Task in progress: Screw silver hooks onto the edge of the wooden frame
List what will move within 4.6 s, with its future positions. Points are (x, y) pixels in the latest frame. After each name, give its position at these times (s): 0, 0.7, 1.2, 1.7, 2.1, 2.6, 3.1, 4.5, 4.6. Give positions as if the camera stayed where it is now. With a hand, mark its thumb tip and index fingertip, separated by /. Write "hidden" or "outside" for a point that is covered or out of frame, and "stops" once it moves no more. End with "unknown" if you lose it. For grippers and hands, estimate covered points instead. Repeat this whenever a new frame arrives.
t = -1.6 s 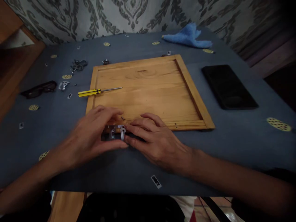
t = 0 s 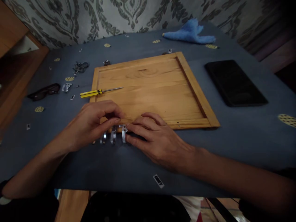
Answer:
small metal screw: (121, 120) (124, 125) (124, 127) (124, 128) (126, 125) stops
left hand: (120, 118)/(122, 120) (123, 123)/(125, 126) (124, 126)/(124, 128) (125, 126)/(126, 128) (129, 125)/(128, 122) (128, 125)/(128, 123) (125, 125)/(127, 124) (124, 124)/(127, 123) (122, 122)/(125, 120)

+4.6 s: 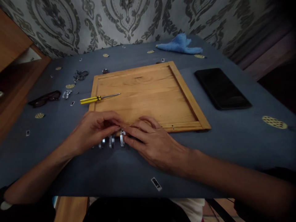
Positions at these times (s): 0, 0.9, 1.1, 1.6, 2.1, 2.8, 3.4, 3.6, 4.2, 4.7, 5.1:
left hand: (120, 127)/(123, 124) (110, 129)/(121, 135) (114, 132)/(120, 136) (115, 132)/(117, 138) (111, 130)/(121, 137) (120, 127)/(119, 129) (122, 130)/(122, 131) stops

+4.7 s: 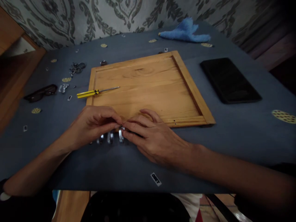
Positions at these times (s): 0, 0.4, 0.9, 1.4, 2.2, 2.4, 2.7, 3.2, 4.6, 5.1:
left hand: (122, 125)/(122, 125) (122, 125)/(123, 126) (121, 126)/(123, 125) (119, 123)/(122, 123) (121, 125)/(120, 126) (118, 128)/(120, 123) (119, 147)/(122, 126) (125, 144)/(118, 128) (122, 144)/(121, 127) (116, 129)/(120, 126)

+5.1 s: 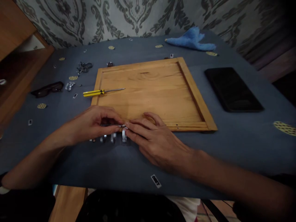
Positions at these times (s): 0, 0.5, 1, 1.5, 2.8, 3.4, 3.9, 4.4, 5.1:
left hand: (121, 129)/(125, 126) (126, 127)/(123, 127) (124, 127)/(124, 128) (124, 128)/(123, 128) (125, 126)/(124, 128) (125, 124)/(124, 128) (125, 125)/(125, 127) (125, 124)/(124, 127) (100, 96)/(101, 91)

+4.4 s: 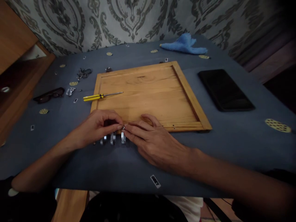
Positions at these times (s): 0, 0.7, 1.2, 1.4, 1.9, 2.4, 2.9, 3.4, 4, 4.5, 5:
yellow and black screwdriver: (101, 96) (100, 96) (84, 77) (70, 61) (90, 96) (104, 105) (105, 105) (108, 108) (110, 106) (113, 107) (110, 108)
left hand: (124, 126)/(123, 129) (100, 100)/(101, 96) unknown

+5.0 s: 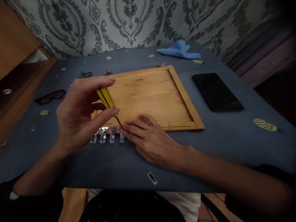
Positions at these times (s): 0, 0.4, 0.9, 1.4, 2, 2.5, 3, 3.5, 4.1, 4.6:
left hand: (120, 115)/(114, 81) (113, 110)/(108, 73) (116, 112)/(113, 79) (121, 118)/(112, 79) (117, 113)/(112, 76) (116, 113)/(114, 78) (118, 115)/(115, 81) (119, 116)/(115, 79) (118, 115)/(112, 75) (118, 117)/(114, 79)

